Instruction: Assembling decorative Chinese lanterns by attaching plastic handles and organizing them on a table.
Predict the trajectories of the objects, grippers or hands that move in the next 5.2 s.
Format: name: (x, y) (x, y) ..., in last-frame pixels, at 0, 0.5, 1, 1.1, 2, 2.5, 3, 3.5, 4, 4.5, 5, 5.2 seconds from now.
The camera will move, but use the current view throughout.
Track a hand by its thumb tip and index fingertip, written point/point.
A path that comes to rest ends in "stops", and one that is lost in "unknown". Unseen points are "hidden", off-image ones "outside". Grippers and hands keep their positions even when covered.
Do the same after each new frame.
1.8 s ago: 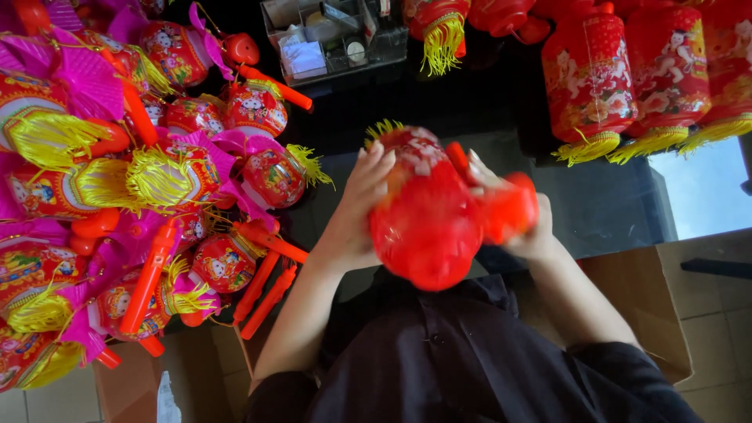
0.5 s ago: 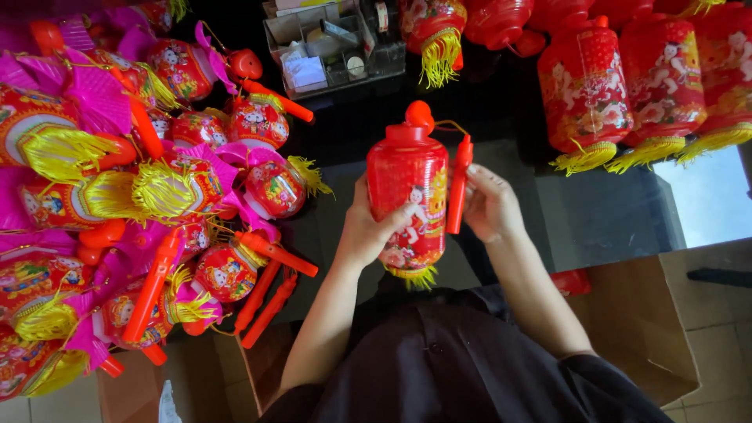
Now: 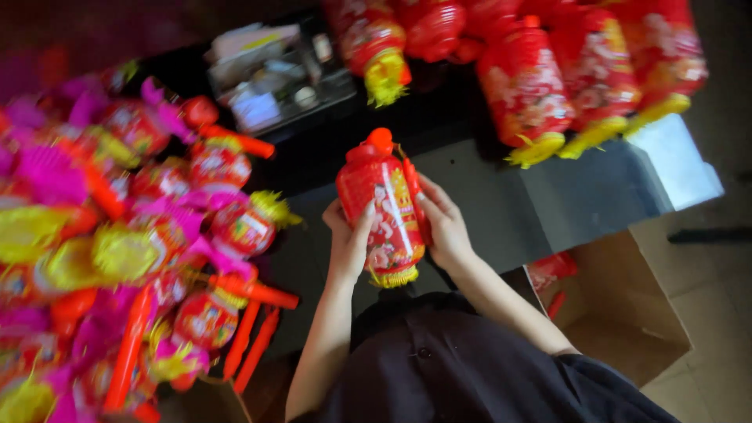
red cylindrical lantern with yellow tassel and handle: (381, 211) (582, 280) (611, 307) (599, 304) (566, 304) hidden hidden hidden (572, 303) stops
red cylindrical lantern with yellow tassel and handle: (524, 87) (524, 87) (524, 87) (524, 87) (524, 87) (524, 87) (519, 99) (485, 166) (389, 130) (364, 131) (373, 135) (365, 132)
left hand: (379, 210)/(350, 202) (612, 285)/(583, 239) (623, 326)/(601, 284) (611, 326)/(591, 292) (563, 329)/(550, 311) (491, 203)/(496, 201) (425, 198)/(423, 185) (468, 248)/(445, 162) (407, 194)/(348, 131) (389, 176)/(332, 122) (392, 179)/(348, 127) (386, 174)/(339, 123)
right hand: (420, 195)/(419, 177) (596, 295)/(607, 258) (626, 304)/(628, 303) (612, 298)/(623, 308) (582, 288)/(596, 298) (571, 143)/(605, 109) (508, 138)/(575, 72) (501, 261)/(560, 140) (392, 224)/(389, 234) (448, 234)/(437, 231) (434, 224)/(401, 228) (429, 215)/(403, 234)

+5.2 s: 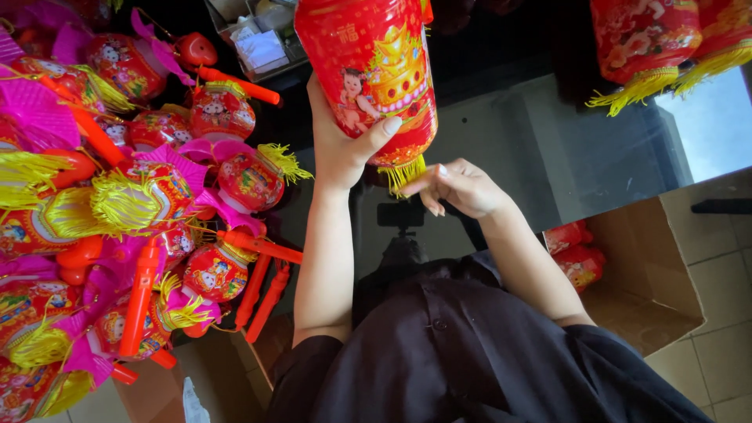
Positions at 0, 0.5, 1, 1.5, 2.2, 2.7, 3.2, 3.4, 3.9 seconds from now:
red cylindrical lantern with yellow tassel and handle: (371, 73) (368, 75) (358, 68) (368, 86) (360, 83) (339, 81) (375, 91) (369, 85) (379, 76)
left hand: (392, 120)/(341, 60) (396, 119)/(334, 62) (389, 111)/(324, 59) (383, 136)/(343, 73) (371, 132)/(324, 59) (347, 130)/(308, 63) (380, 143)/(338, 65) (373, 136)/(327, 60) (410, 133)/(334, 66)
right hand: (438, 170)/(408, 190) (449, 204)/(413, 181) (409, 189)/(390, 197) (419, 189)/(410, 183) (424, 166)/(433, 152) (426, 196)/(429, 192) (404, 197)/(414, 209) (408, 197)/(406, 219) (401, 186)/(406, 125)

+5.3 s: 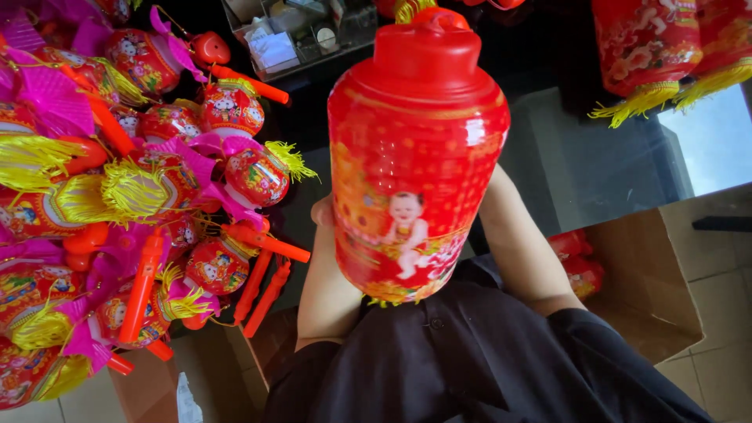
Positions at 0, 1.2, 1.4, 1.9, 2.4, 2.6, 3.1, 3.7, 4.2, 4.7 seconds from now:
red cylindrical lantern with yellow tassel and handle: (411, 182) (389, 144) (388, 143) (379, 138) (394, 132) (385, 145) (386, 146) (392, 137) (379, 141) (391, 138)
left hand: (345, 163)/(345, 94) (356, 163)/(372, 139) (350, 157)/(349, 121) (367, 172)/(344, 130) (360, 166)/(343, 118) (344, 159)/(337, 115) (355, 166)/(358, 127) (359, 153)/(353, 117) (351, 156)/(355, 126) (353, 157)/(361, 123)
right hand: (426, 173)/(434, 127) (459, 128)/(433, 132) (462, 128)/(437, 133) (468, 136)/(440, 140) (467, 135)/(436, 137) (455, 137)/(425, 140) (468, 138)/(439, 141) (477, 134)/(450, 136) (475, 138)/(446, 140) (478, 134)/(451, 135)

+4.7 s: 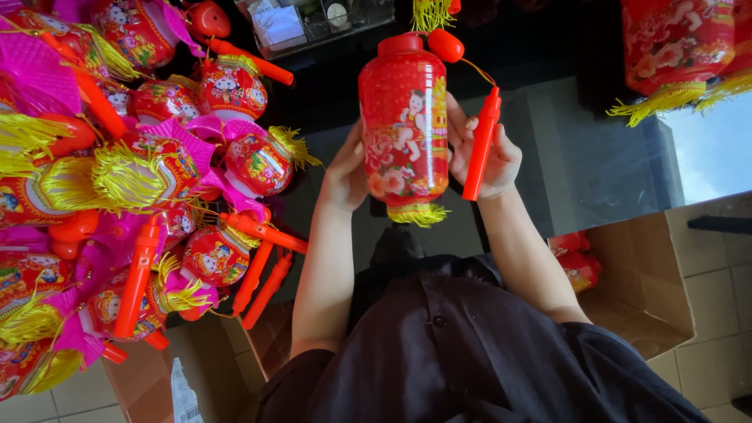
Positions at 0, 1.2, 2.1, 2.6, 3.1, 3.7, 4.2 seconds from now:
red cylindrical lantern with yellow tassel and handle: (404, 127) (409, 134) (402, 147) (405, 176) (406, 174) (405, 188) (395, 170)
left hand: (363, 146)/(370, 109) (369, 149)/(384, 124) (405, 213)/(380, 116) (409, 219)/(367, 124) (406, 203)/(374, 137) (378, 206)/(396, 220) (406, 223)/(366, 152)
right hand: (497, 127)/(469, 127) (495, 124)/(468, 118) (468, 146)/(454, 118) (455, 205)/(448, 156) (448, 209)/(447, 150) (469, 228)/(461, 225) (452, 180)/(451, 161)

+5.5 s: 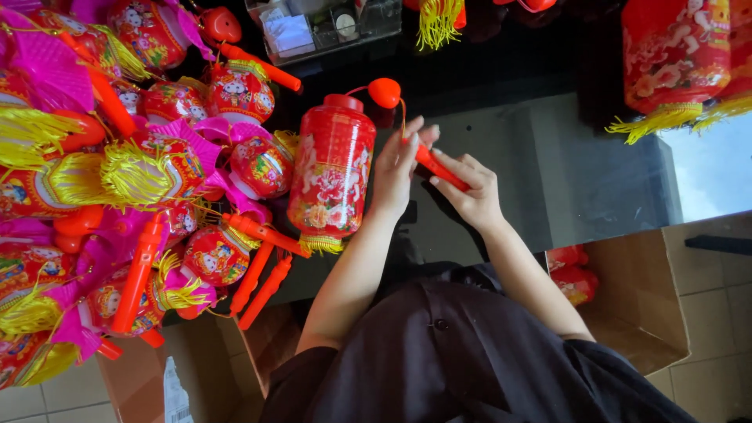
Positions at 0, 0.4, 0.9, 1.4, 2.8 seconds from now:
red cylindrical lantern with yellow tassel and handle: (331, 170) (338, 171) (357, 160) (344, 156) (332, 156)
left hand: (414, 139)/(417, 117) (459, 160)/(454, 136) (388, 207)/(323, 149) (375, 183)/(306, 152) (412, 145)/(419, 137)
right hand: (432, 179)/(437, 152) (468, 168)/(476, 155) (499, 150)/(497, 140) (450, 165)/(454, 148) (635, 286)/(638, 286)

